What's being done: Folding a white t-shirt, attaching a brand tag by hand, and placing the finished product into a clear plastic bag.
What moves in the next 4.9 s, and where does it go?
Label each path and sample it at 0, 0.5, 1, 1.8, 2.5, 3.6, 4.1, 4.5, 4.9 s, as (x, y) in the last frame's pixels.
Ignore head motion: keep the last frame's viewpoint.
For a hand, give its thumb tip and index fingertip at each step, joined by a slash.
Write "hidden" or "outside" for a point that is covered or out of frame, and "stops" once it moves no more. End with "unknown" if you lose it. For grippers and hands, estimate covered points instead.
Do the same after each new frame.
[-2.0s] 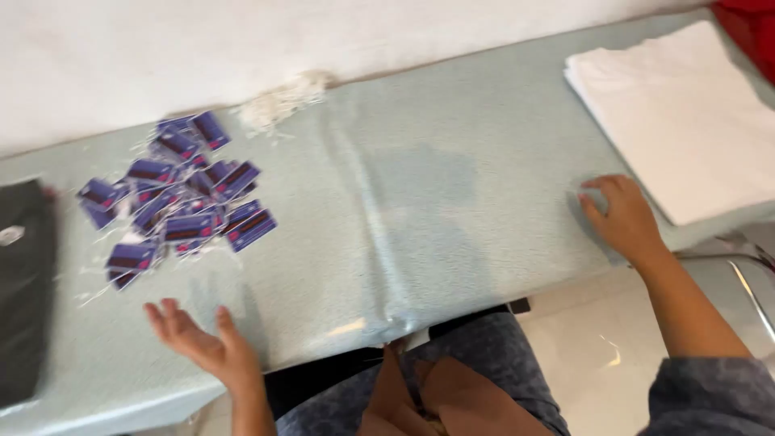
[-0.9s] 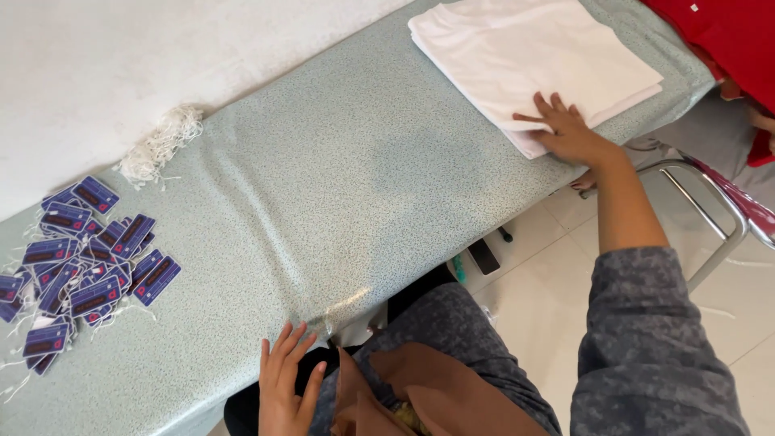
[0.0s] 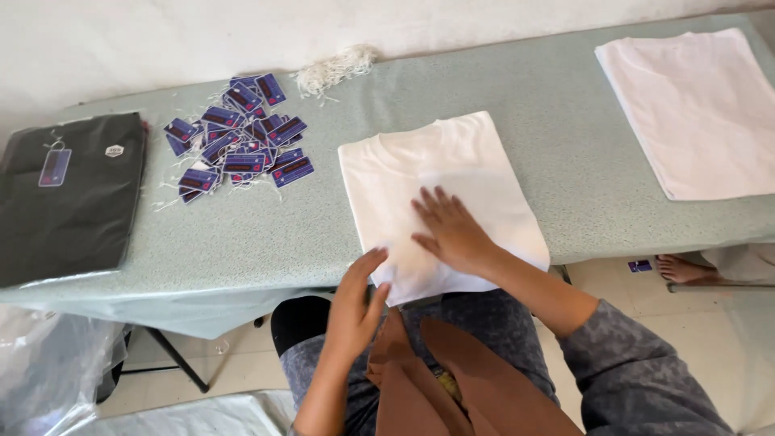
white t-shirt: (438, 203) (442, 208) (441, 210) (447, 204) (449, 205) (542, 170) (437, 204) (433, 233) (434, 208)
left hand: (386, 284)/(387, 255) (424, 224)/(399, 196) (425, 228)/(395, 199) (448, 213)/(437, 184) (419, 176)/(393, 152) (444, 342)/(458, 328) (264, 319)/(292, 289) (261, 318)/(264, 298) (217, 275)/(215, 257)
right hand: (413, 238)/(412, 201) (460, 173)/(467, 140) (453, 146)/(465, 116) (452, 206)/(456, 181) (494, 149)/(506, 126) (655, 127)/(664, 133) (256, 376)/(247, 355) (413, 229)/(400, 212) (477, 156)/(478, 131)

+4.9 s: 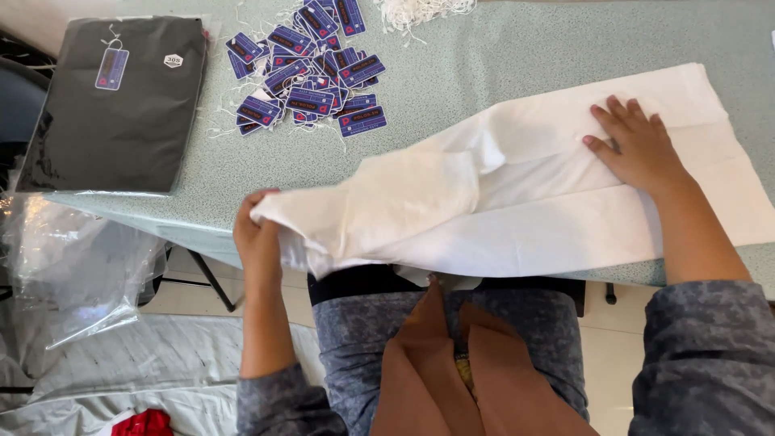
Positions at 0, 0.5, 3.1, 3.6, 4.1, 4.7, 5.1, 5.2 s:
white t-shirt: (515, 188) (508, 183) hidden (492, 166) (510, 156) (508, 171) (507, 171) (514, 176)
left hand: (276, 216)/(276, 196) (355, 171)/(342, 160) (293, 268)/(284, 256) (268, 229)/(266, 228) (293, 301)/(270, 280) (333, 305)/(322, 306) (260, 306)/(270, 289) (257, 295)/(265, 278)
right hand: (589, 138)/(594, 106) (698, 128)/(694, 119) unknown

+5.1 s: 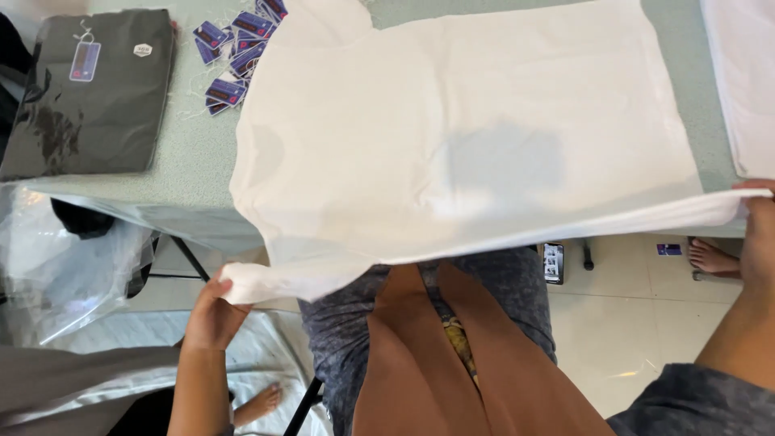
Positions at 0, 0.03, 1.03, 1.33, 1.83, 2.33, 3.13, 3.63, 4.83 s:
white t-shirt: (460, 139) (460, 138) (450, 134) (459, 125) (450, 111) (441, 118) (419, 118) (422, 118) (432, 122)
left hand: (232, 278)/(242, 263) (227, 266)/(236, 252) (330, 164)/(314, 139) (340, 133)/(326, 107) (253, 189)/(245, 185) (261, 192)/(255, 206) (259, 212)/(254, 215) (254, 203)/(249, 198) (321, 176)/(309, 146)

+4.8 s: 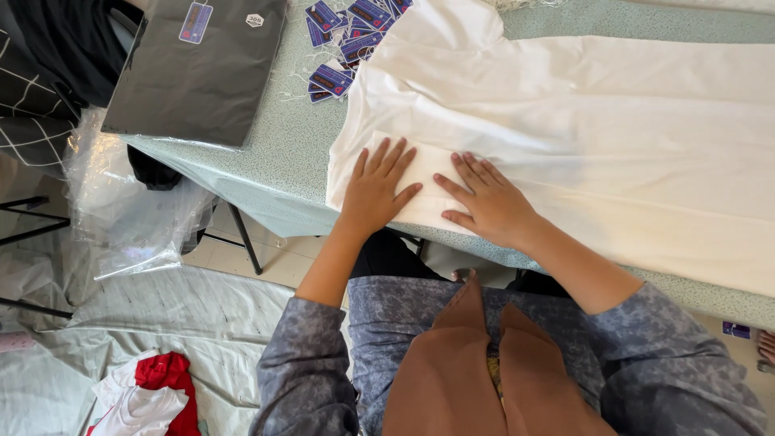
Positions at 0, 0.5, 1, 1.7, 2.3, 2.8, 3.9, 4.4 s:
white t-shirt: (557, 151) (578, 150) (585, 161) (578, 158) (534, 164) (524, 171) (551, 186) (551, 183)
left hand: (419, 182)/(411, 148) (432, 220)/(416, 167) (345, 222)/(370, 215) (410, 126)/(403, 110) (418, 8)/outside outside (373, 139)/(372, 136) (406, 171)/(389, 140)
right hand: (443, 213)/(439, 175) (495, 263)/(502, 210) outside outside outside/(770, 37) (761, 68)/(766, 57) outside outside

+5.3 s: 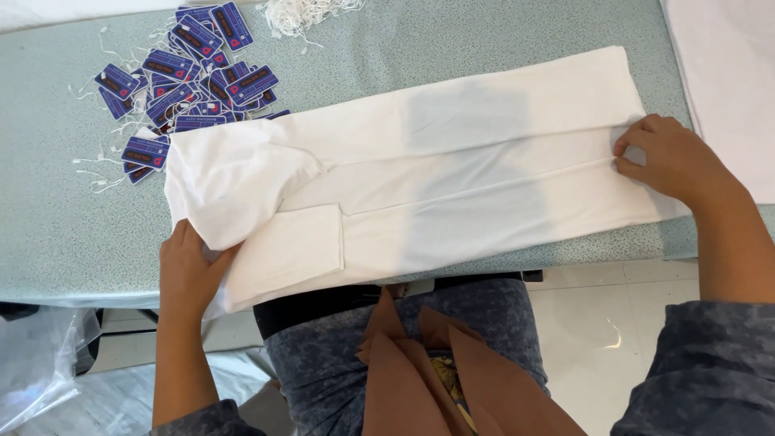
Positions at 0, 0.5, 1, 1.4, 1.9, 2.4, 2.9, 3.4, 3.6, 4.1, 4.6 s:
left hand: (235, 243)/(213, 221) (245, 251)/(218, 227) (227, 214)/(228, 214) (220, 179)/(207, 170) (240, 172)/(196, 148) (294, 189)/(249, 151) (295, 188)/(250, 151) unknown
right hand: (619, 162)/(619, 158) (602, 138)/(604, 126) (298, 159)/(287, 133) (311, 159)/(294, 133) (313, 163)/(303, 147) (287, 211)/(278, 170) (290, 211)/(279, 168) unknown

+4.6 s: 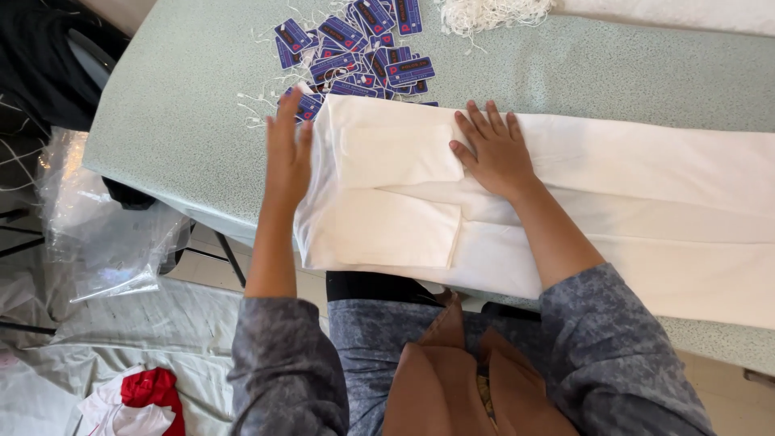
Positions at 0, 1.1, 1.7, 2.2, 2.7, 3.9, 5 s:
white t-shirt: (539, 206) (538, 207) (537, 218) (520, 266) (640, 264) (587, 213) (601, 238)
left hand: (313, 127)/(303, 96) (315, 255)/(320, 255) (325, 276)/(326, 266) (380, 275)/(376, 239) (622, 158)/(586, 111) (505, 123)/(496, 100) (486, 320)/(475, 288)
right hand: (451, 143)/(457, 117) (499, 283)/(504, 242) (347, 287)/(326, 254) (402, 384)/(364, 362) (762, 317)/(717, 268) (692, 134)/(706, 120) (671, 294)/(713, 247)

